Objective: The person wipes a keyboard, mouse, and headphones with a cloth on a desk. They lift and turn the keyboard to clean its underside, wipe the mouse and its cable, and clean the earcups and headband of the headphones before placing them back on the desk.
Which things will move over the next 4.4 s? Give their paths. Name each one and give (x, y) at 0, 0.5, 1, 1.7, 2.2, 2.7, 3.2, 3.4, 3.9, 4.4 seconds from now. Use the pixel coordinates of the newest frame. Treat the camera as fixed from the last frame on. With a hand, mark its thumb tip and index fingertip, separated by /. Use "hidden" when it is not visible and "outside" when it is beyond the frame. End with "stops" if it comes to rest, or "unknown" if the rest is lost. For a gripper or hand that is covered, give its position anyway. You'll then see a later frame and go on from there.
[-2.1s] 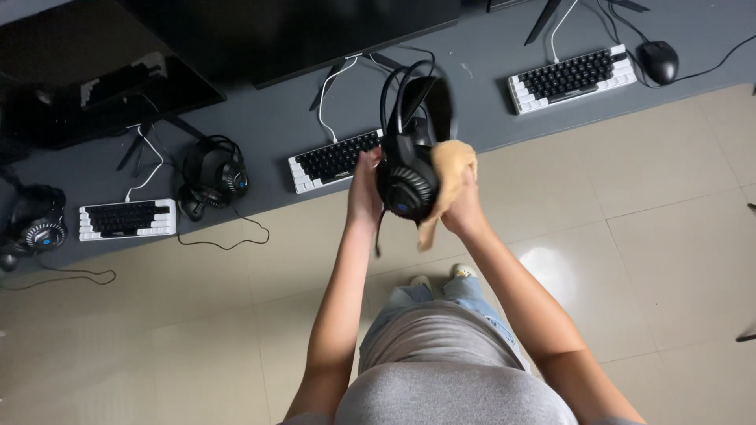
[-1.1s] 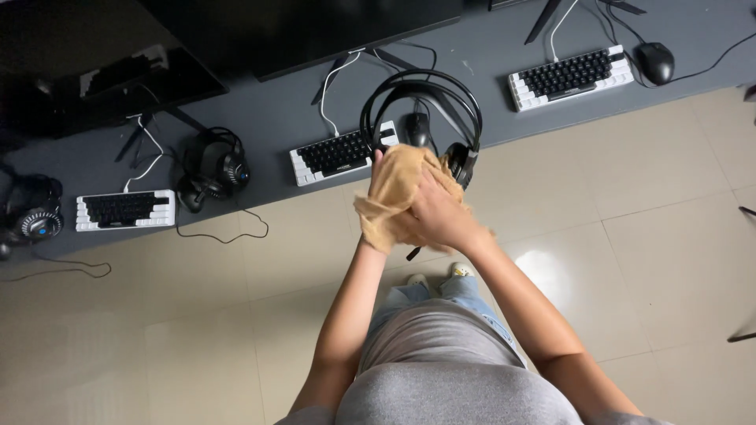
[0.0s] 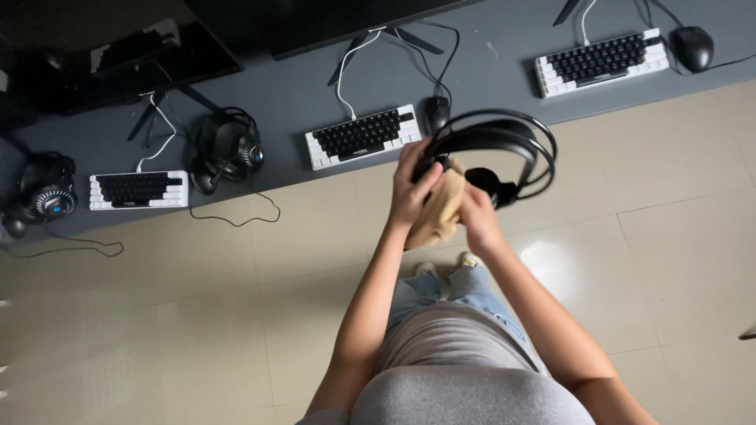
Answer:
tan cleaning cloth: (439, 209) (441, 210) (429, 187) (451, 165) (473, 177) (501, 183) (496, 198) (518, 194) (503, 183) (472, 201)
black headphones: (484, 163) (478, 176) (459, 149) (473, 178) (460, 192) (473, 189) (474, 191) (474, 184) (469, 197) (450, 122)
left hand: (440, 167)/(433, 141) (428, 174)/(426, 150) (410, 157)/(417, 148) (444, 185)/(438, 158) (459, 198)/(452, 175) (456, 204)/(444, 188) (447, 182)/(445, 164) (453, 178)/(447, 159) (478, 192)/(470, 161) (415, 135)/(405, 121)
right hand: (454, 190)/(440, 186) (444, 212)/(433, 214) (427, 192)/(432, 178) (453, 171)/(460, 154) (452, 186)/(457, 165) (464, 190)/(470, 166) (477, 179)/(480, 172) (517, 174)/(527, 173) (474, 181)/(492, 165) (475, 192)/(460, 186)

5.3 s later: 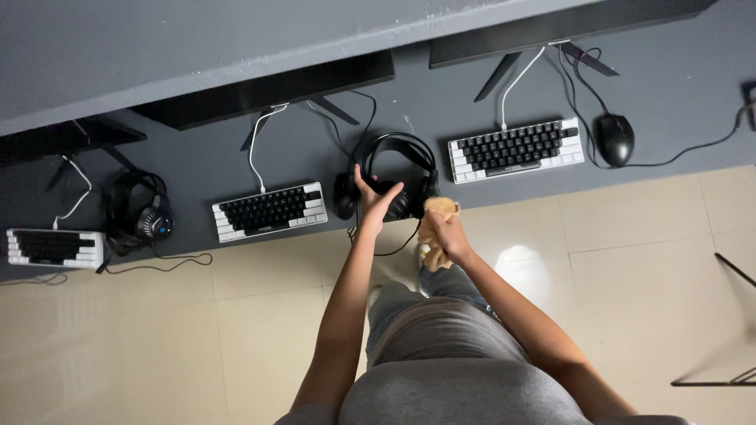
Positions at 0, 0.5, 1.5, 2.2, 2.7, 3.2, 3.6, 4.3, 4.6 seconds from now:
tan cleaning cloth: (437, 230) (444, 234) (489, 212) (501, 195) (451, 166) (467, 184) (468, 171) (466, 178) (462, 171)
black headphones: (397, 177) (392, 173) (337, 174) stops
black and white keyboard: (515, 150) (515, 150) (457, 147) (491, 141) (542, 160) (516, 153) (506, 148) (482, 163) (464, 170)
left hand: (399, 185)/(357, 165) (380, 180)/(359, 162) (431, 192)/(420, 148) (414, 207)/(398, 153) (465, 224)/(444, 167) (452, 231)/(423, 173) (446, 228)/(416, 170) (443, 207)/(394, 173) (430, 208)/(430, 191)
right hand: (431, 210)/(425, 219) (434, 222)/(428, 225) (491, 215)/(491, 186) (489, 221)/(483, 199) (422, 172)/(422, 151) (449, 200)/(441, 191) (451, 182)/(444, 183) (464, 178)/(468, 187) (449, 174)/(433, 181)

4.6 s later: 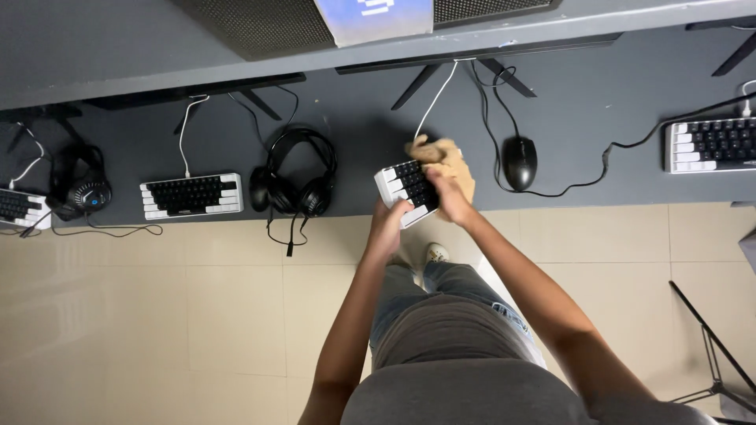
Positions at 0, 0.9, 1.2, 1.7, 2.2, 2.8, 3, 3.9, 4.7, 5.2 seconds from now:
tan cleaning cloth: (448, 165) (519, 144) (538, 133) (441, 184) (465, 156) (440, 165) (467, 167) (476, 193) (436, 139) (447, 132)
black and white keyboard: (419, 187) (456, 176) (493, 160) (459, 191) (436, 180) (527, 132) (563, 133) (436, 161) (427, 111) (427, 111)
left hand: (410, 204)/(412, 187) (385, 200)/(387, 180) (424, 189)/(390, 161) (417, 167)/(399, 148) (402, 201)/(376, 169) (381, 172)/(402, 143) (426, 168)/(429, 134) (419, 200)/(429, 147) (395, 134)/(396, 131) (427, 129)/(416, 111)
right hand: (434, 168)/(419, 174) (508, 130)/(509, 115) (505, 123)/(514, 118) (422, 220)/(428, 190) (452, 149)/(448, 151) (409, 208)/(415, 186) (432, 191)/(442, 185) (483, 228)/(477, 223) (402, 140)/(415, 136) (445, 90)/(446, 90)

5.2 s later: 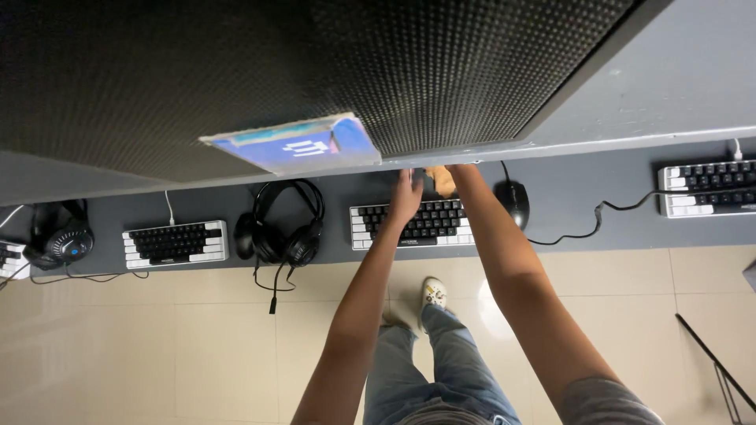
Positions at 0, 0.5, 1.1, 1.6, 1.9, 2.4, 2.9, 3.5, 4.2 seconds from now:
tan cleaning cloth: (441, 179) (450, 194) (458, 198) (469, 199) (410, 172) (437, 180) (448, 204) (471, 287) (521, 303)
left hand: (421, 178)/(410, 160) (420, 175)/(417, 171) (432, 151)/(439, 151) (419, 159)/(426, 160) (421, 183)/(420, 182) (427, 188)/(429, 187) (427, 197)/(433, 192) (420, 172)/(419, 180) (497, 260)/(504, 263)
right hand: (440, 139)/(441, 138) (435, 145)/(433, 139) (458, 197)/(460, 181) (456, 200)/(458, 185) (409, 164)/(415, 161) (422, 144)/(422, 137) (432, 212)/(440, 199) (480, 295)/(471, 295) (529, 309)/(540, 290)

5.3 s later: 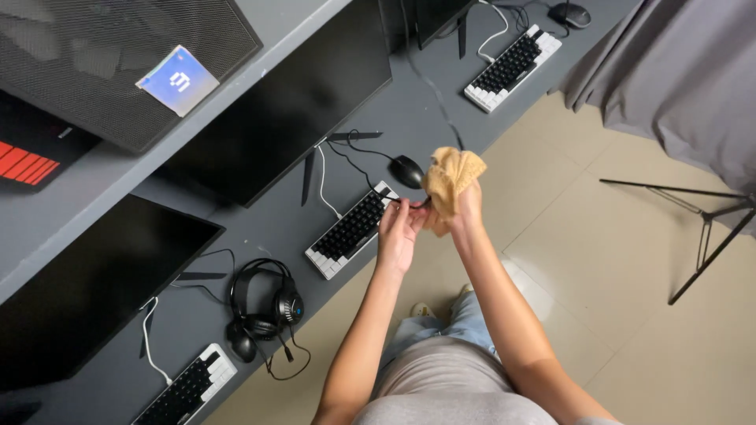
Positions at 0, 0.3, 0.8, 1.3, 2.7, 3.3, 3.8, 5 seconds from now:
tan cleaning cloth: (451, 183) (463, 173) (417, 180) (371, 155) (278, 133) (265, 63) (362, 157) (382, 202)
black headphones with blue logo and cable: hidden hidden outside outside outside outside (244, 140) (361, 223)
left hand: (401, 202)/(404, 201) (373, 206)/(377, 203) (405, 207)/(387, 188) (371, 216)/(360, 211) (285, 171)/(283, 146) (271, 161)/(265, 148) (205, 155)/(209, 96) (412, 246)/(386, 215)
right hand: (465, 161)/(453, 156) (481, 149)/(465, 147) (416, 178)/(416, 160) (370, 136)/(363, 131) (265, 104)/(258, 114) outside (349, 161)/(337, 142) (341, 163)/(339, 168)

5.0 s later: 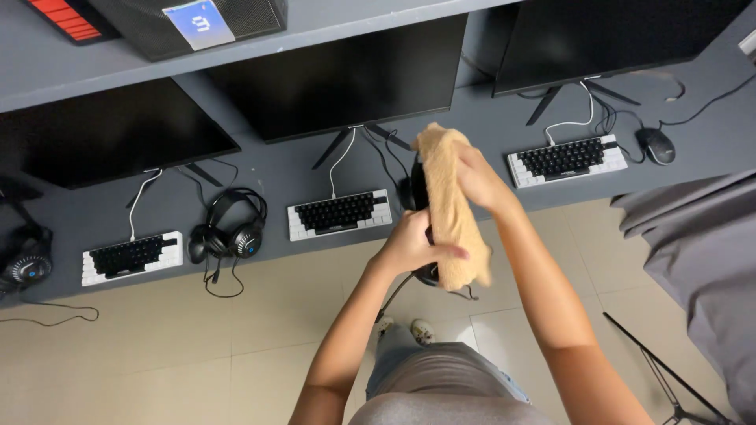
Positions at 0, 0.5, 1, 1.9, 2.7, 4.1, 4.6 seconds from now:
tan cleaning cloth: (452, 207) (490, 236) (517, 236) (471, 229) (470, 224) (460, 226) (525, 243)
black headphones with blue logo and cable: (428, 213) (445, 203) (463, 185) (505, 199) (502, 175) (494, 184) (480, 200)
left hand: (467, 256)/(454, 219) (452, 254)/(447, 228) (429, 211)/(429, 197) (457, 238)/(449, 208) (442, 194)/(440, 167) (440, 195)/(452, 194) (430, 205)/(465, 209)
right hand: (442, 152)/(433, 156) (446, 234)/(453, 191) (510, 188)/(487, 204) (448, 227)/(449, 211) (441, 245)/(457, 227) (460, 219)/(466, 211) (472, 244)/(509, 194)

